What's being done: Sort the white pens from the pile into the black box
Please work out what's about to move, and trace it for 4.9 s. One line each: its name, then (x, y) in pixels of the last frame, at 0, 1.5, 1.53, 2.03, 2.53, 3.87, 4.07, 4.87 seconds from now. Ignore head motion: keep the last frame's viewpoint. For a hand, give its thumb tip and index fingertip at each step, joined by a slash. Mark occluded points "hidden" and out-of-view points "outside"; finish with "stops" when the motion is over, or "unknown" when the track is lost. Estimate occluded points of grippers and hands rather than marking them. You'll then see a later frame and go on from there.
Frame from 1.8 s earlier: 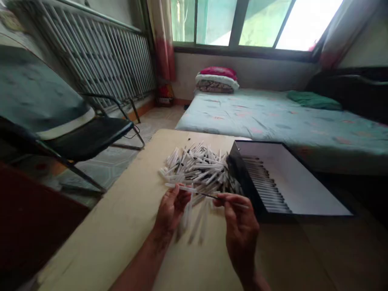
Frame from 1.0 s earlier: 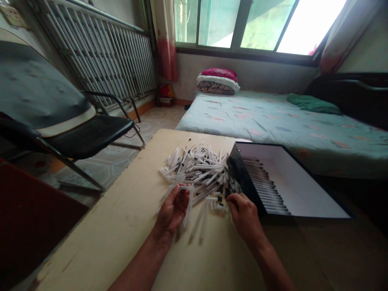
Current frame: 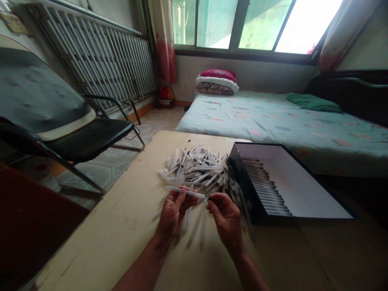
white pen: (186, 192) (190, 194) (190, 194) (191, 196) (190, 195) (229, 186) (246, 186) (216, 194)
translucent pen cap: hidden hidden hidden hidden hidden hidden (208, 211) (197, 193)
left hand: (188, 192)/(186, 190) (192, 194)/(191, 194) (193, 195)/(191, 194) (193, 195)/(192, 195) (192, 195)/(191, 194) (203, 203)/(203, 198) (210, 213)/(214, 211) (200, 196)/(199, 192)
right hand: (210, 203)/(211, 199) (210, 205)/(208, 208) (211, 205)/(209, 211) (213, 205)/(211, 215) (211, 206)/(209, 210) (229, 201)/(223, 194) (244, 199)/(238, 195) (221, 206)/(216, 201)

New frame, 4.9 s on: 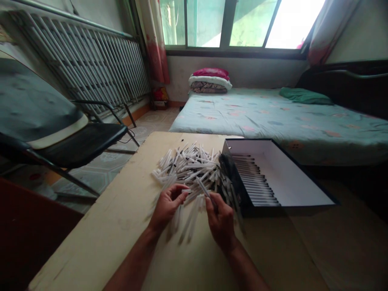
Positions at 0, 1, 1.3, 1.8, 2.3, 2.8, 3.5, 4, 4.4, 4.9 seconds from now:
white pen: (205, 191) (185, 199) (185, 199) (185, 201) (243, 167) (244, 156) hidden hidden hidden hidden
white pen: (192, 225) (192, 225) (192, 225) (192, 225) (192, 225) (192, 225) (192, 225) (191, 225) (204, 209) (198, 202)
translucent pen cap: (186, 191) (177, 190) (178, 191) (179, 193) (238, 154) hidden hidden hidden hidden hidden
left hand: (189, 194)/(189, 190) (179, 189)/(180, 191) (179, 189)/(181, 193) (180, 190)/(182, 194) (171, 188)/(175, 186) (169, 188)/(171, 186) (170, 190)/(173, 188) (172, 191)/(175, 188) (177, 193)/(179, 190) (193, 206)/(195, 201)
right hand: (209, 202)/(205, 197) (193, 210)/(190, 213) (193, 210)/(189, 218) (193, 207)/(190, 220) (247, 179)/(241, 176) (250, 153)/(246, 154) (241, 145)/(239, 142) (191, 235)/(189, 225) (207, 226)/(201, 216) (202, 217)/(200, 217)

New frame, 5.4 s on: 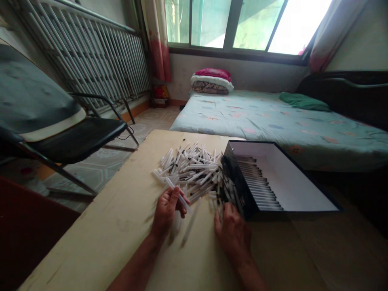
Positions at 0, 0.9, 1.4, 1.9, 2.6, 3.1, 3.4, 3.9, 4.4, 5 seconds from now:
white pen: (178, 195) (171, 188) (171, 189) (171, 189) (166, 187) (178, 192) (189, 199) (177, 188) (176, 189) (189, 197)
thin pen refill: hidden hidden hidden (221, 202) (202, 208) (201, 208) hidden hidden hidden hidden
left hand: (180, 189)/(181, 195) (174, 185)/(174, 189) (175, 186)/(174, 190) (176, 186)/(175, 190) (167, 183)/(168, 186) (181, 189)/(182, 192) (189, 196)/(192, 196) (175, 189)/(178, 188) (178, 188)/(181, 188) (191, 196)/(193, 195)
right hand: (221, 213)/(222, 213) (221, 209)/(220, 213) (224, 208)/(225, 210) (224, 208)/(225, 212) (219, 217)/(215, 215) (215, 220)/(210, 214) (221, 217)/(217, 207) (226, 208)/(218, 202) (220, 206)/(216, 204) (210, 210)/(211, 206)

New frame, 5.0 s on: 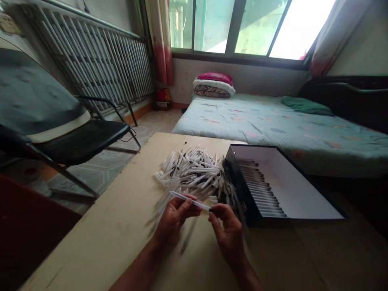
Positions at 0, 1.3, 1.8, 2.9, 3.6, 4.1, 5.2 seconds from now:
white pen: (190, 201) (191, 202) (192, 203) (192, 203) (194, 208) (218, 198) (219, 198)
left hand: (192, 201)/(194, 200) (193, 203)/(196, 201) (195, 204)/(197, 202) (195, 204)/(197, 203) (201, 213)/(203, 210) (188, 184)/(190, 180) (194, 179)/(196, 179)
right hand: (211, 215)/(212, 211) (211, 214)/(208, 218) (213, 213)/(210, 225) (211, 215)/(206, 219) (204, 220)/(201, 208) (220, 210)/(214, 212) (221, 210)/(214, 211)

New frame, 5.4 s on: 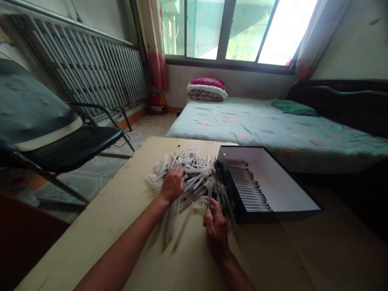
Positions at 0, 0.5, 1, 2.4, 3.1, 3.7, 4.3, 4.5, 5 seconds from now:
white pen: (210, 197) (186, 204) (190, 206) (239, 182) (236, 163) hidden hidden hidden hidden
translucent pen cap: (183, 172) (176, 191) (184, 196) (237, 169) hidden hidden hidden hidden hidden
left hand: (185, 177)/(187, 176) (178, 190)/(176, 186) (185, 195)/(184, 192) (182, 201)/(181, 190) (178, 201)/(177, 191) (176, 199)/(176, 190) (175, 199)/(174, 190) (175, 198)/(174, 189) (183, 202)/(187, 196)
right hand: (210, 210)/(205, 203) (195, 222)/(190, 224) (196, 220)/(192, 223) (241, 197)/(233, 196) (242, 162)/(239, 164) (203, 189)/(202, 194) (185, 203)/(184, 206) (185, 205)/(183, 208) (201, 200)/(193, 200)

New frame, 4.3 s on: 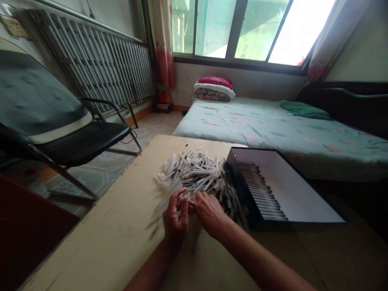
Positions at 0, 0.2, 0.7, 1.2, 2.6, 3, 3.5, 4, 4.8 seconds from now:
white pen: hidden hidden hidden hidden (195, 220) (197, 216) (187, 199) (181, 194) (188, 197)
thin pen refill: hidden hidden hidden hidden hidden hidden hidden (222, 203) (204, 214)
left hand: (187, 200)/(185, 190) (187, 200)/(185, 190) (194, 203)/(198, 197) (198, 206)/(202, 197) (185, 199)/(186, 190) (190, 200)/(191, 194) (192, 195)/(193, 202) (185, 191)/(186, 194) (192, 197)/(193, 199)
right hand: (195, 205)/(194, 208) (195, 207)/(193, 209) (212, 202)/(203, 202) (215, 204)/(208, 200) (216, 205)/(217, 210) (205, 230)/(206, 237) (218, 211)/(216, 216) (221, 205)/(221, 212) (210, 222)/(209, 220)

